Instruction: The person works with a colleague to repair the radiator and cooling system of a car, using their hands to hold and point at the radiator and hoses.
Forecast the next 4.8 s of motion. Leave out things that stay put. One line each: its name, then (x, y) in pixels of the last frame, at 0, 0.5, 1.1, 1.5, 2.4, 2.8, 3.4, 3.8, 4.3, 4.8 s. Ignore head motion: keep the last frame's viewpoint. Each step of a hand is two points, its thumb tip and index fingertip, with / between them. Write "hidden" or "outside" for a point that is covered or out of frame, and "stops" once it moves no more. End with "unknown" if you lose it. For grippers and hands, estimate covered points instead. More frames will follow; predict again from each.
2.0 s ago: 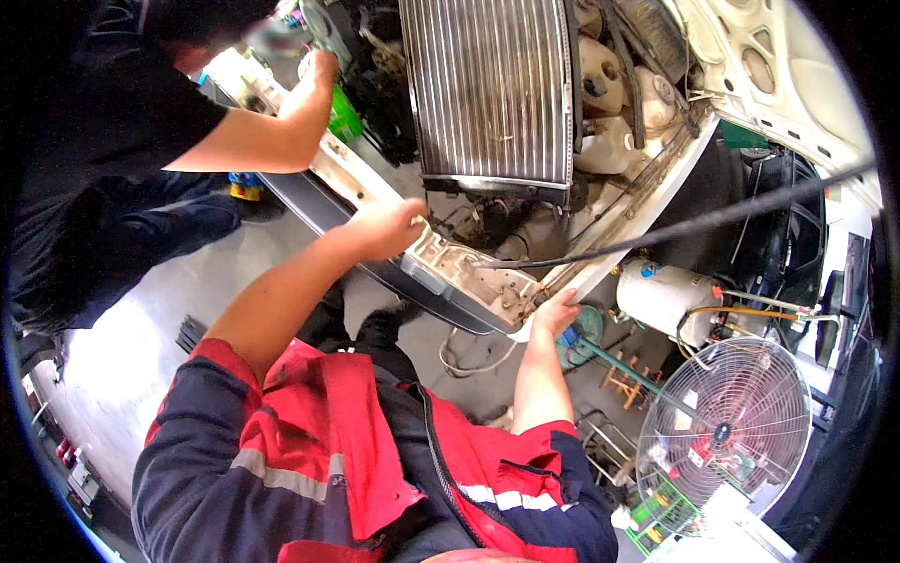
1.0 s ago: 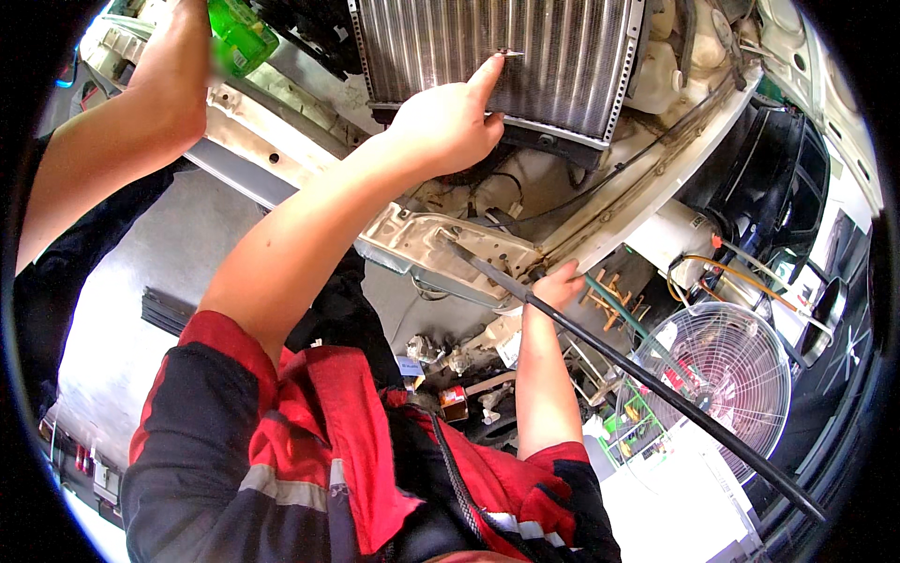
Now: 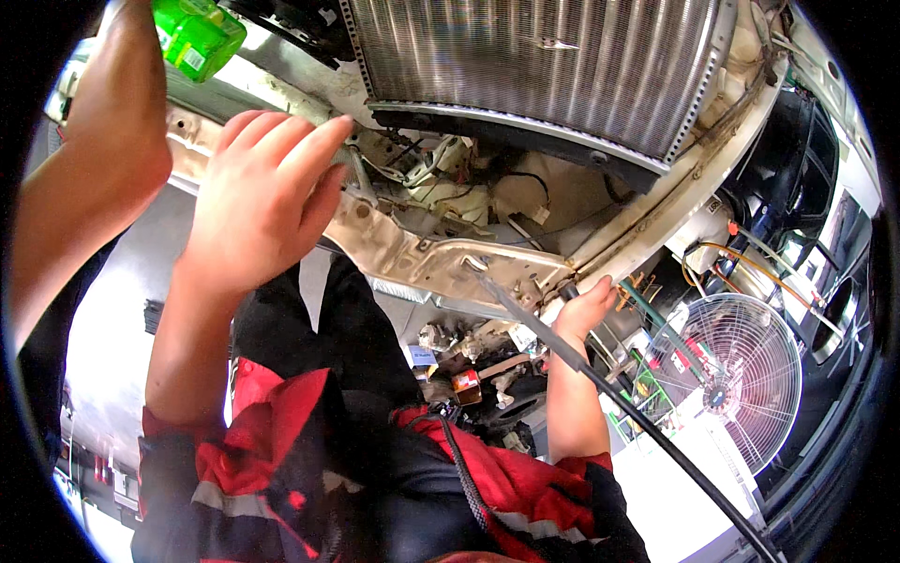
left hand: (326, 168)/(346, 119) (309, 166)/(322, 137) (306, 170)/(321, 142) (305, 172)/(322, 143) (264, 205)/(244, 182) (282, 193)/(273, 190) (283, 197)/(279, 188) (291, 195)/(286, 186) (293, 195)/(286, 187) (285, 202)/(281, 190)
right hand: (610, 278)/(605, 275) (614, 293)/(610, 286) (614, 293)/(610, 290) (614, 294)/(610, 291) (618, 300)/(608, 295) stops

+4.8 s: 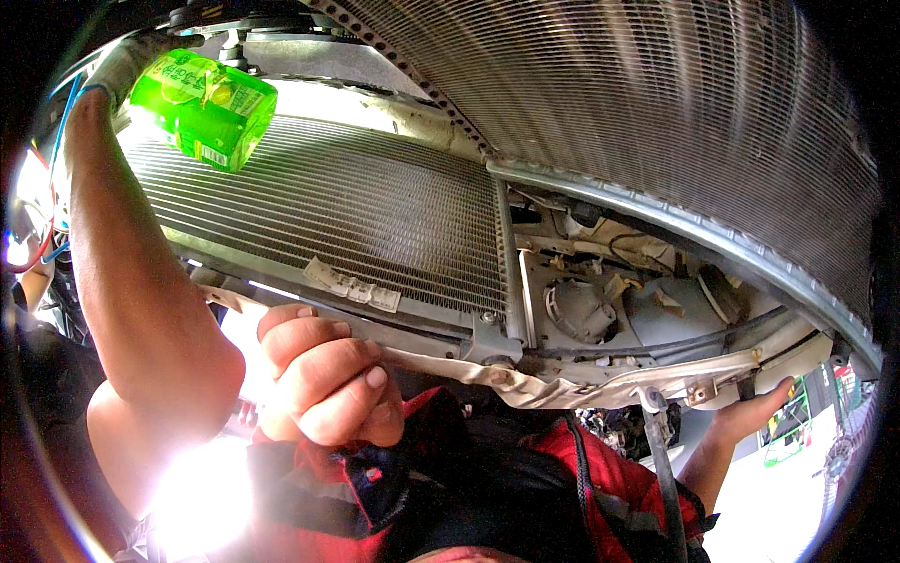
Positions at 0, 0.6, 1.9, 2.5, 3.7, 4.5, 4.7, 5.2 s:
left hand: (381, 395)/(372, 380) (393, 407)/(377, 383) (396, 440)/(368, 367) (407, 438)/(378, 357) (397, 397)/(376, 353) (399, 394)/(383, 355) (393, 377)/(371, 342) (406, 332)/(397, 325)

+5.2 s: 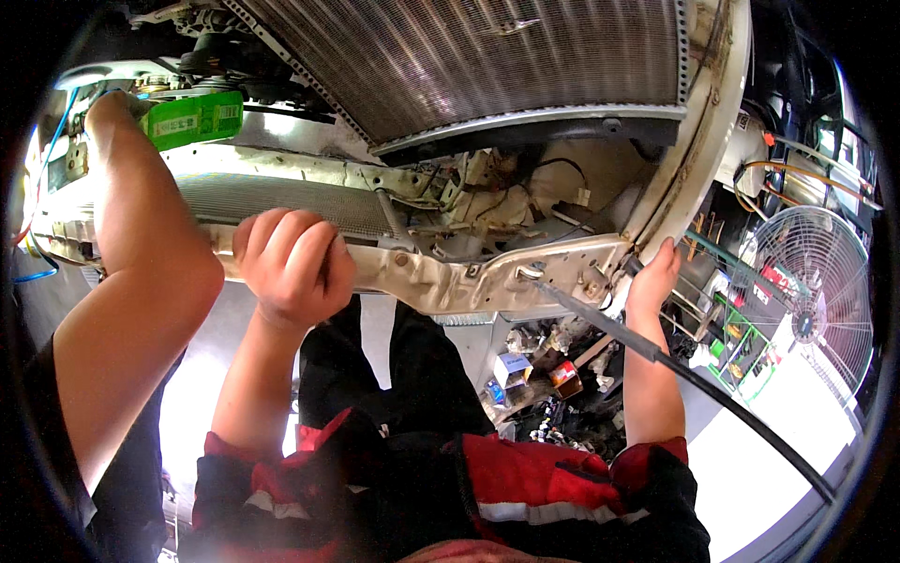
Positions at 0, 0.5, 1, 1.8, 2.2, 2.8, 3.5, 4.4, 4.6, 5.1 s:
left hand: (333, 236)/(327, 226) (347, 189)/(326, 173) (363, 180)/(338, 177) (355, 179)/(331, 162) (357, 179)/(330, 163) (359, 182)/(333, 164) (369, 181)/(340, 172) (361, 180)/(335, 163) (361, 181)/(336, 162) (358, 183)/(331, 173)
right hand: (671, 241)/(668, 241) (663, 225)/(660, 229) (658, 213)/(656, 219) (653, 212)/(647, 222) stops

